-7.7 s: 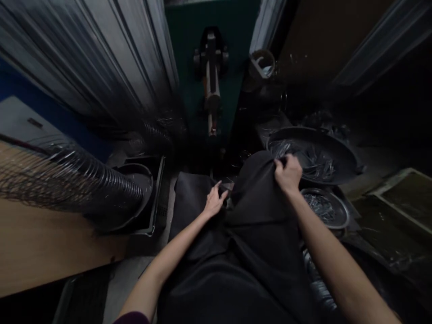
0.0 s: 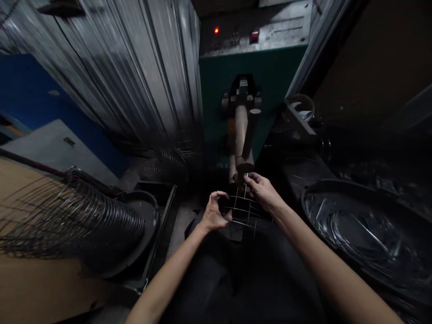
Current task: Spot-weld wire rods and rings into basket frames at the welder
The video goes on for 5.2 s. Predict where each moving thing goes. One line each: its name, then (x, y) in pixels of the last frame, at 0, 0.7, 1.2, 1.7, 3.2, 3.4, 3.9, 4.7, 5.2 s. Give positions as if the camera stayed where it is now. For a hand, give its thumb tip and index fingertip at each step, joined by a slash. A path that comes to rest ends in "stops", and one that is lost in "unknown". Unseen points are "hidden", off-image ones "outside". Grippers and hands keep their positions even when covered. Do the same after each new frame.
single wire basket frame: (244, 213) (243, 204) (242, 202) (244, 200) (276, 202) (276, 202) (240, 204) stops
bent wire rod: hidden hidden hidden hidden outside (410, 208) (277, 191) (244, 182) (248, 186)
left hand: (228, 213)/(225, 196) (228, 201)/(220, 186) (227, 198)/(220, 182) (226, 198)/(220, 182) (330, 259)/(314, 231) (335, 268)/(321, 263) (224, 211)/(218, 180) (224, 199)/(213, 176) (227, 197)/(218, 171)
right hand: (242, 176)/(244, 178) (238, 169)/(241, 172) (238, 169)/(244, 172) (237, 167)/(241, 170) (429, 187)/(420, 192) (392, 200)/(373, 205) (276, 186)/(272, 185) (246, 167)/(247, 166) (250, 168)/(252, 168)

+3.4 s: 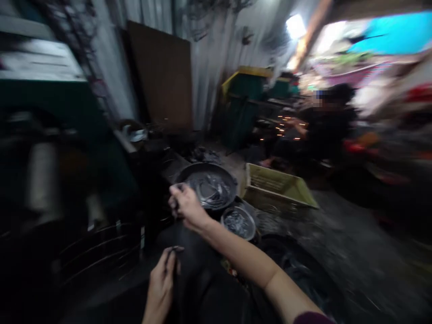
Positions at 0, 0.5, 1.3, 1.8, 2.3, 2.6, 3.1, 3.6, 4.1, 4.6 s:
single wire basket frame: (101, 257) (67, 282) (77, 274) (82, 271) (76, 276) (75, 276) (70, 276) (76, 277) (71, 277) (80, 270)
bent wire rod: (180, 188) (126, 221) (98, 232) (111, 230) (99, 239) (98, 240) (93, 243) (98, 237) (100, 236) (101, 235)
left hand: (177, 248)/(181, 246) (77, 295)/(38, 268) (80, 274)/(35, 264) (84, 267)/(43, 251) (74, 274)/(30, 262) (70, 274)/(23, 266) (67, 274)/(19, 264) (69, 270)/(28, 258) (65, 277)/(20, 264) (68, 273)/(22, 261)
right hand: (169, 190)/(171, 194) (118, 220)/(124, 217) (85, 218)/(96, 212) (99, 212)/(108, 208) (81, 218)/(97, 213) (79, 220)/(94, 216) (76, 220)/(92, 217) (79, 219)/(91, 211) unknown

